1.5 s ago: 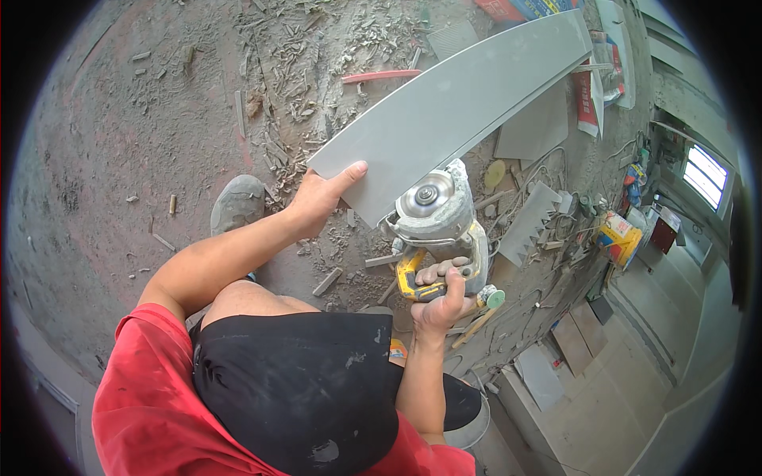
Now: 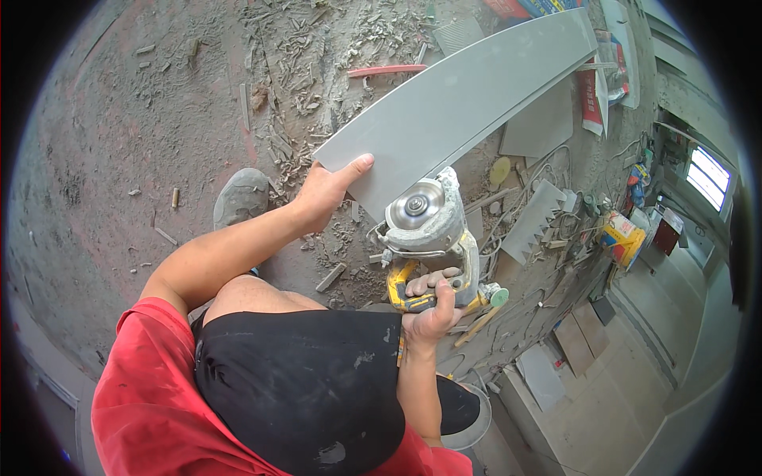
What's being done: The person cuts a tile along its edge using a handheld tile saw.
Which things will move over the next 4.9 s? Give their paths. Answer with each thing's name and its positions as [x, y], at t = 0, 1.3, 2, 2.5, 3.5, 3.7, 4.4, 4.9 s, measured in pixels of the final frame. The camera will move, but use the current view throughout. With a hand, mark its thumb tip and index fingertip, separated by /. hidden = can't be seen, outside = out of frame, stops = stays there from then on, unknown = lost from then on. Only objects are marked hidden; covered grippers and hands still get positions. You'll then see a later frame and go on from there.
long grey tile: [445, 107] [446, 105] [437, 110] [437, 110] [461, 48] [467, 45] [462, 40] outside
yellow and grey handheld tile saw: [431, 242] [453, 249] [445, 240] [441, 245] [439, 308] [437, 312] [444, 302] [467, 294]
thin tile offcut strip: [505, 119] hidden hidden hidden [514, 105] stops
left hand: [371, 159]/[366, 151] [369, 150]/[363, 144] [365, 149]/[359, 142] [363, 149]/[359, 144] [318, 114]/[314, 109] [307, 113]/[301, 115] [474, 26]/[450, 16] outside
right hand: [444, 282]/[445, 274] [465, 293]/[468, 278] [452, 280]/[453, 266] [445, 286]/[446, 271] [466, 318]/[461, 315] [473, 317]/[463, 320] [493, 313]/[466, 311] [508, 298]/[487, 301]

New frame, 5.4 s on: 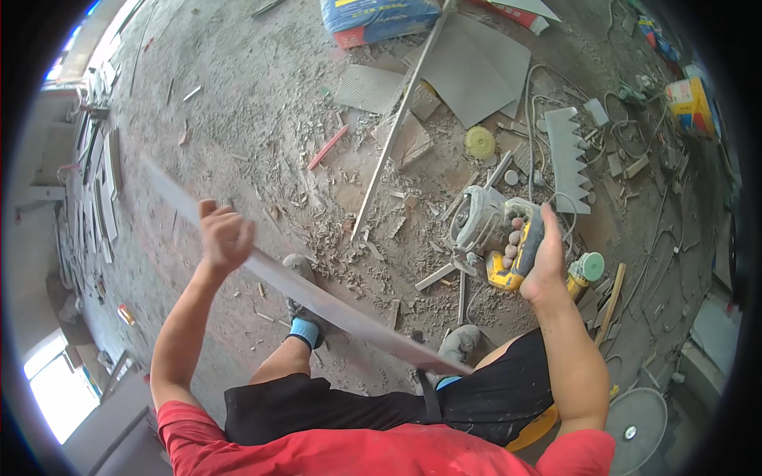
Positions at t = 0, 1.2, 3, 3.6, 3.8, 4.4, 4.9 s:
long grey tile: [286, 280] [319, 267] [350, 260] [357, 254] [357, 256] hidden hidden
yellow and grey handheld tile saw: [494, 233] [450, 234] [437, 198] [387, 136] [379, 128] stops
left hand: [253, 221]/[240, 237] [354, 293]/[337, 290] [359, 311]/[341, 277] [378, 310]/[356, 261] [377, 311]/[356, 261] unknown
right hand: [546, 205]/[520, 225] [504, 194]/[480, 218] [469, 189]/[469, 188] [412, 146]/[416, 134] [401, 136]/[403, 125] stops

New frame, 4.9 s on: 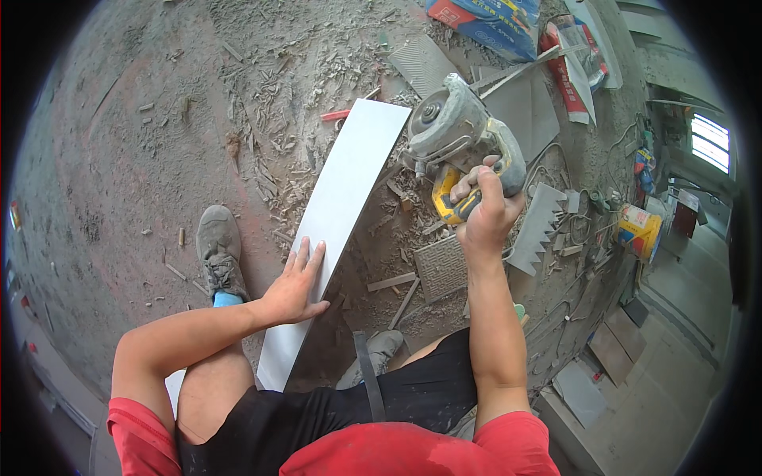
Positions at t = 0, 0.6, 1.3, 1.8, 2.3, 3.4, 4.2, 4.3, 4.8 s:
yellow and grey handheld tile saw: [463, 143] [462, 140] [459, 139] [457, 138] [457, 137] [454, 141] [448, 143] [447, 142] [445, 148]

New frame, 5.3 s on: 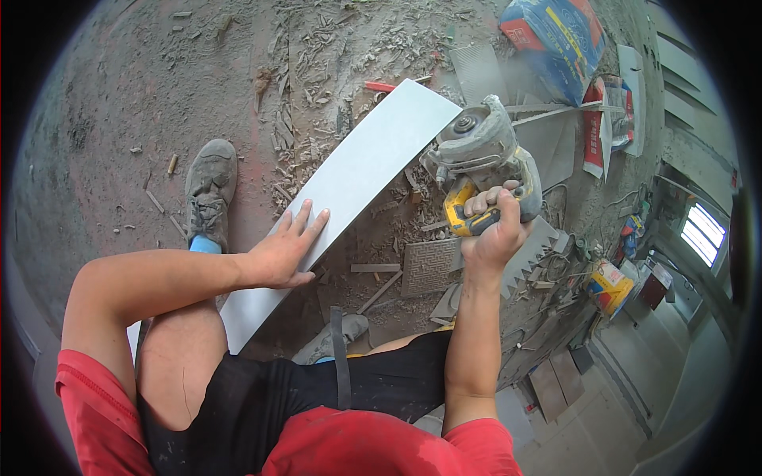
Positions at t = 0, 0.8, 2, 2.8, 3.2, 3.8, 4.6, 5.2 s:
yellow and grey handheld tile saw: [482, 161] [477, 168] [464, 177] [459, 183] [455, 186] [449, 192] [442, 200] [437, 205]
right hand: [504, 193]/[510, 182] [499, 200]/[505, 189] [488, 210]/[493, 197] [480, 217]/[485, 203] unknown

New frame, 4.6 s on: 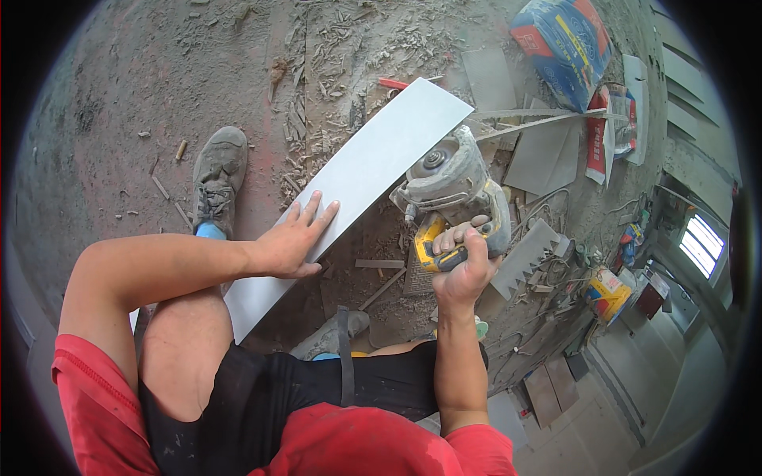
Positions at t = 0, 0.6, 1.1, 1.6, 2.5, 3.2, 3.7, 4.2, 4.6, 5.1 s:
yellow and grey handheld tile saw: [453, 194] [447, 200] [442, 203] [438, 209] [428, 217] [422, 223] [417, 226] [413, 231] [409, 235] [404, 239]

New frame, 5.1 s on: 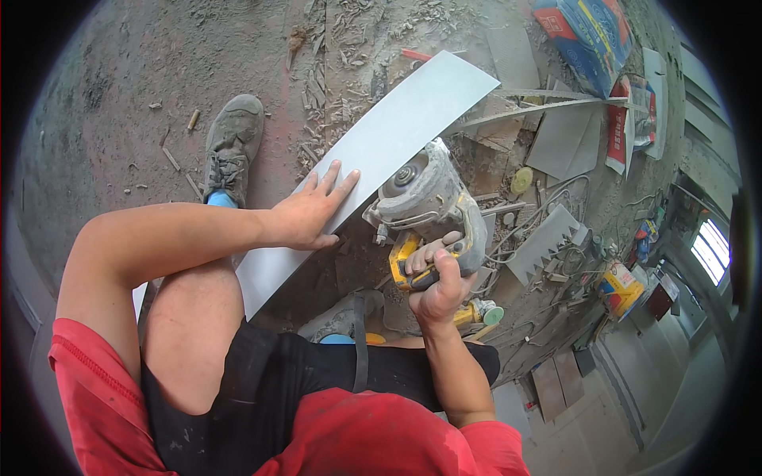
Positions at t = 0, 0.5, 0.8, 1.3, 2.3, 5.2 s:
long grey tile: [338, 166] [328, 166] [349, 135] [393, 111] [410, 114] hidden
yellow and grey handheld tile saw: [429, 211] [476, 210] [492, 207] [503, 186] [525, 139] [507, 146]
right hand: [442, 253]/[448, 229] [497, 246]/[498, 232] [510, 241]/[511, 227] [523, 220]/[523, 206] [544, 170]/[543, 159] [530, 182]/[534, 168]

